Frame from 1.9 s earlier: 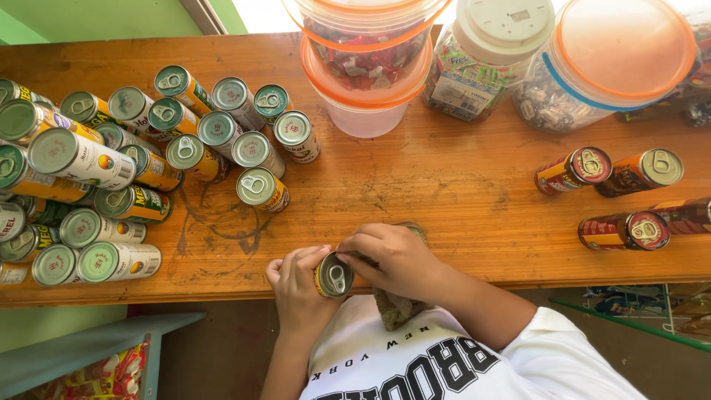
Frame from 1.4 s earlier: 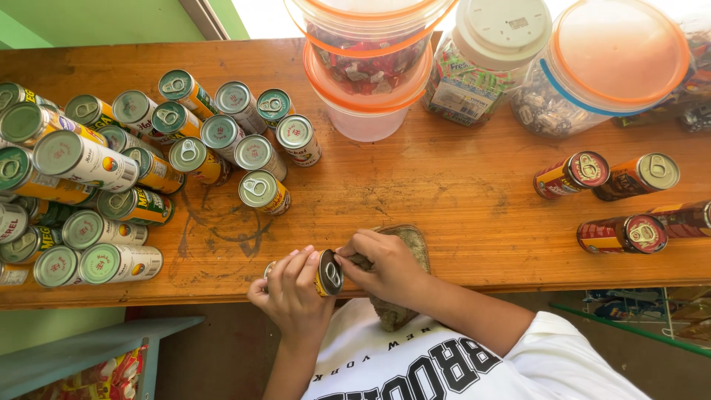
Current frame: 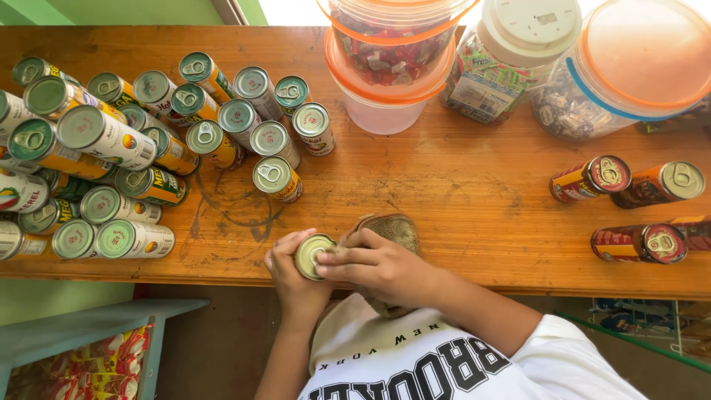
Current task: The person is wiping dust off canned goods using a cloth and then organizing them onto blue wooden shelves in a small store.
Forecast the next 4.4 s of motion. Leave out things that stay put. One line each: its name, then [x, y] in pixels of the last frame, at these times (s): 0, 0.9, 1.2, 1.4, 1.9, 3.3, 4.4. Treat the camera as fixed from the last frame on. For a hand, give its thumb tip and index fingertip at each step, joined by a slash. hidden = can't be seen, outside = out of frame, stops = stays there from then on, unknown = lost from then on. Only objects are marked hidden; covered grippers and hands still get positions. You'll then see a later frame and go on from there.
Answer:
yellow-orange pull-tab can: [314, 259] [304, 276] [301, 281] [303, 284] [308, 292] [305, 267] [310, 265]
brown wiping cloth: [391, 247] [373, 275] [386, 204] [372, 223] [388, 202] [386, 232] [389, 239]
left hand: [337, 251]/[309, 241] [334, 263]/[294, 250] [333, 271]/[292, 256] [335, 271]/[295, 259] [336, 273]/[299, 266] [338, 273]/[316, 248] [332, 268]/[326, 256]
right hand: [353, 265]/[323, 269] [362, 227]/[353, 224] [427, 186]/[438, 205] [383, 228]/[360, 205] [362, 260]/[355, 254] [332, 290]/[330, 282] [325, 273]/[322, 235]

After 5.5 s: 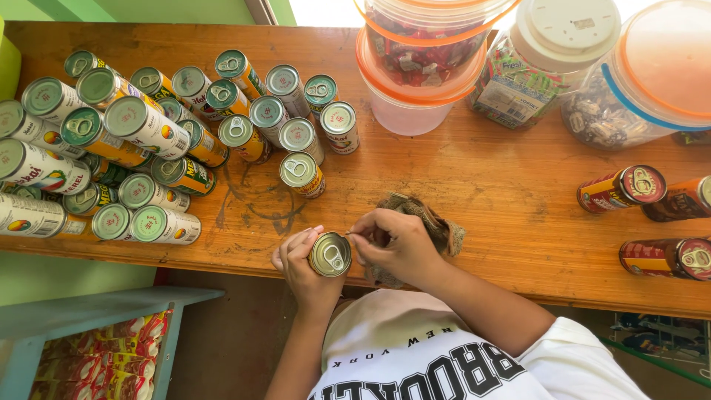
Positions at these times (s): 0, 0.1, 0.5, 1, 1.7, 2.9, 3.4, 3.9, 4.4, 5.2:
yellow-orange pull-tab can: [327, 254] [328, 256] [323, 257] [319, 255] [320, 258] [318, 260] [329, 271] [319, 285] [326, 277] [344, 271]
left hand: [340, 233]/[316, 234] [340, 235]/[322, 236] [333, 242]/[322, 237] [341, 250]/[324, 242] [340, 237]/[306, 237] [346, 253]/[332, 242] [355, 261]/[339, 260] [345, 262]/[320, 295] [351, 258]/[339, 284] [365, 253]/[345, 247]
right hand: [355, 238]/[355, 232] [348, 241]/[350, 235] [344, 244]/[339, 242] [348, 243]/[348, 240] [354, 253]/[352, 256] [351, 283]/[360, 282] [366, 276]/[361, 271] [373, 304]/[366, 305] [360, 312]/[352, 312] [353, 295]/[339, 288]

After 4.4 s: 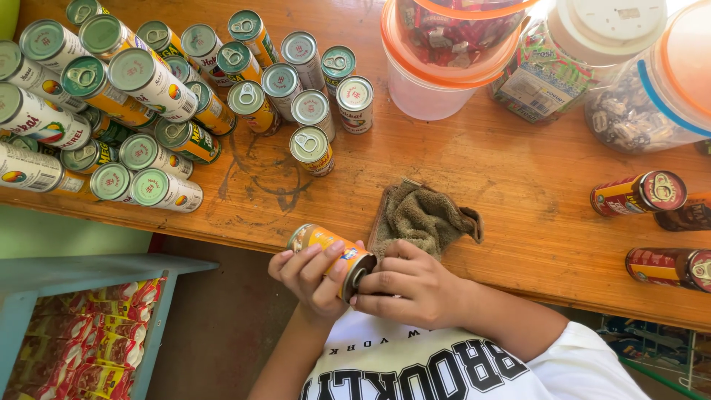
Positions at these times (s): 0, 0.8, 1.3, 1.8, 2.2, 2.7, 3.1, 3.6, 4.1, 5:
yellow-orange pull-tab can: [332, 260] [352, 256] [333, 247] [355, 251] [326, 253] [270, 303] [174, 332] [181, 329] [182, 288] [391, 245]
brown wiping cloth: [422, 222] [422, 222] [422, 218] [370, 228] [348, 225] [119, 316] [42, 345] [99, 325] [132, 303] [418, 239]
left hand: [358, 243]/[346, 268] [374, 240]/[354, 231] [356, 244]/[325, 225] [379, 250]/[356, 239] [352, 265]/[321, 234] [183, 272]/[239, 241] [98, 295]/[144, 261] [126, 294]/[179, 273] [153, 276]/[188, 265] [229, 230]/[280, 256]
right hand: [366, 299]/[357, 298] [362, 281]/[348, 272] [392, 259]/[385, 210] [367, 250]/[374, 227] [356, 252]/[344, 220] [192, 329]/[153, 293] [109, 334]/[94, 304] [136, 317]/[143, 283] [178, 312]/[172, 292] [387, 257]/[421, 213]

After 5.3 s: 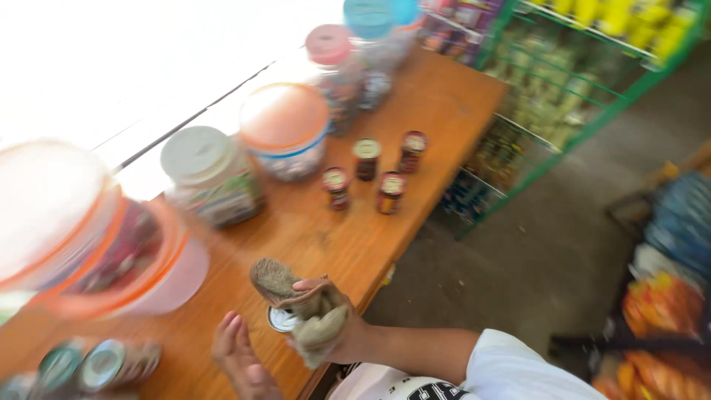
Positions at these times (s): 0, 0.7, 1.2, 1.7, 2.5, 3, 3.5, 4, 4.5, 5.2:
yellow-orange pull-tab can: [287, 320] hidden hidden hidden [315, 338] [311, 334] [307, 340] [309, 344] [303, 330] [295, 311]
brown wiping cloth: [302, 309] [282, 332] [289, 341] [298, 332] [345, 314] [335, 313] [333, 318] [337, 318] [281, 342] [334, 337]
left hand: [256, 362]/[239, 317] [283, 300]/[314, 292] [284, 304]/[313, 293] [289, 298]/[314, 292] [299, 325]/[321, 297] [287, 314]/[321, 303] [289, 314]/[328, 304] [308, 328]/[332, 314] [258, 310]/[287, 312] [275, 311]/[293, 291]
right hand: [299, 331]/[299, 289] [270, 380]/[285, 315] [269, 376]/[285, 328] [281, 374]/[304, 320] [336, 315]/[353, 292] [321, 319]/[328, 302] [316, 335]/[325, 319] [326, 324]/[333, 310] [286, 362]/[286, 340] [304, 361]/[309, 333]

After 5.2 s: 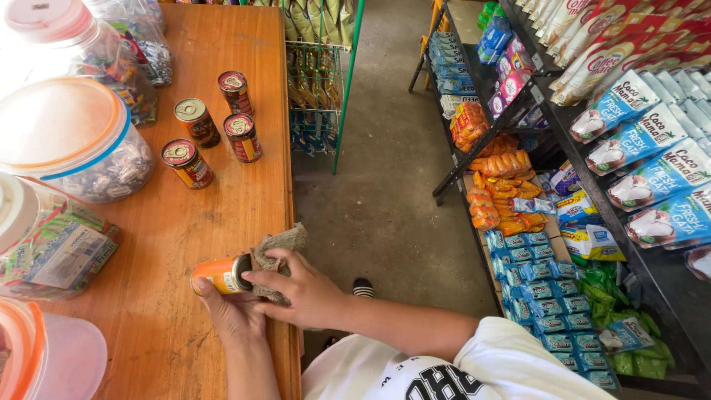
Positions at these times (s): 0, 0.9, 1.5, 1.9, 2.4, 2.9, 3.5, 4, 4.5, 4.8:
yellow-orange pull-tab can: [224, 276] [232, 280] [240, 278] [225, 288] [221, 290] [226, 288] [231, 288] [233, 282] [238, 279] [229, 281]
brown wiping cloth: [276, 261] [272, 283] [284, 289] [305, 298] [279, 270] [289, 280] [311, 279] [291, 314] [287, 326] [278, 323]
left hand: [202, 284]/[210, 266] [205, 285]/[210, 278] [216, 274]/[214, 277] [181, 293]/[214, 269] [179, 295]/[218, 265] [186, 295]/[225, 265] [192, 291]/[227, 265] [198, 290]/[232, 263] [205, 286]/[231, 265] [198, 284]/[222, 265]
right hand: [265, 301]/[249, 274] [264, 310]/[262, 294] [266, 281]/[273, 268] [286, 291]/[287, 285] [292, 263]/[276, 237] [284, 273]/[268, 231] [295, 232]/[279, 234] [236, 308]/[228, 303] [237, 307]/[237, 300] [246, 286]/[245, 278]

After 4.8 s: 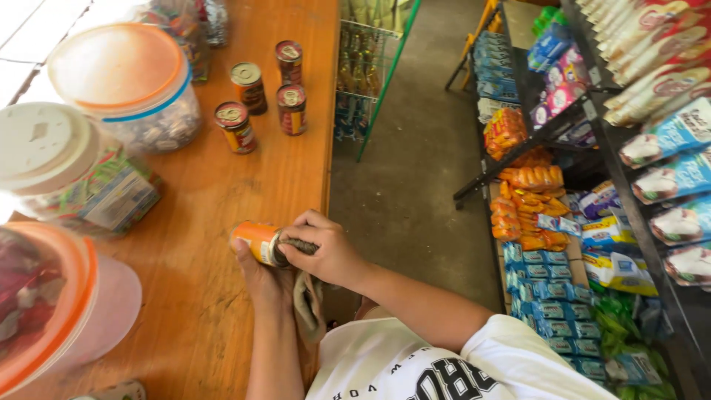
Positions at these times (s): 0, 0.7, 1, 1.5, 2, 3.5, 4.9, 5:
yellow-orange pull-tab can: [262, 243] [259, 245] [260, 244] [261, 245] [272, 244] [382, 254] outside outside
brown wiping cloth: [308, 291] [323, 273] [334, 267] [343, 250] [324, 282] [453, 253] outside outside
left hand: [234, 241]/[257, 227] [236, 242]/[243, 240] [242, 240]/[239, 242] [242, 236]/[237, 230] [248, 241]/[262, 230] [368, 263]/[349, 269] outside outside
right hand: [282, 250]/[281, 242] [289, 257]/[289, 255] [303, 245]/[303, 242] [295, 258]/[299, 258] [299, 267]/[298, 260] [415, 220]/[417, 218] outside outside

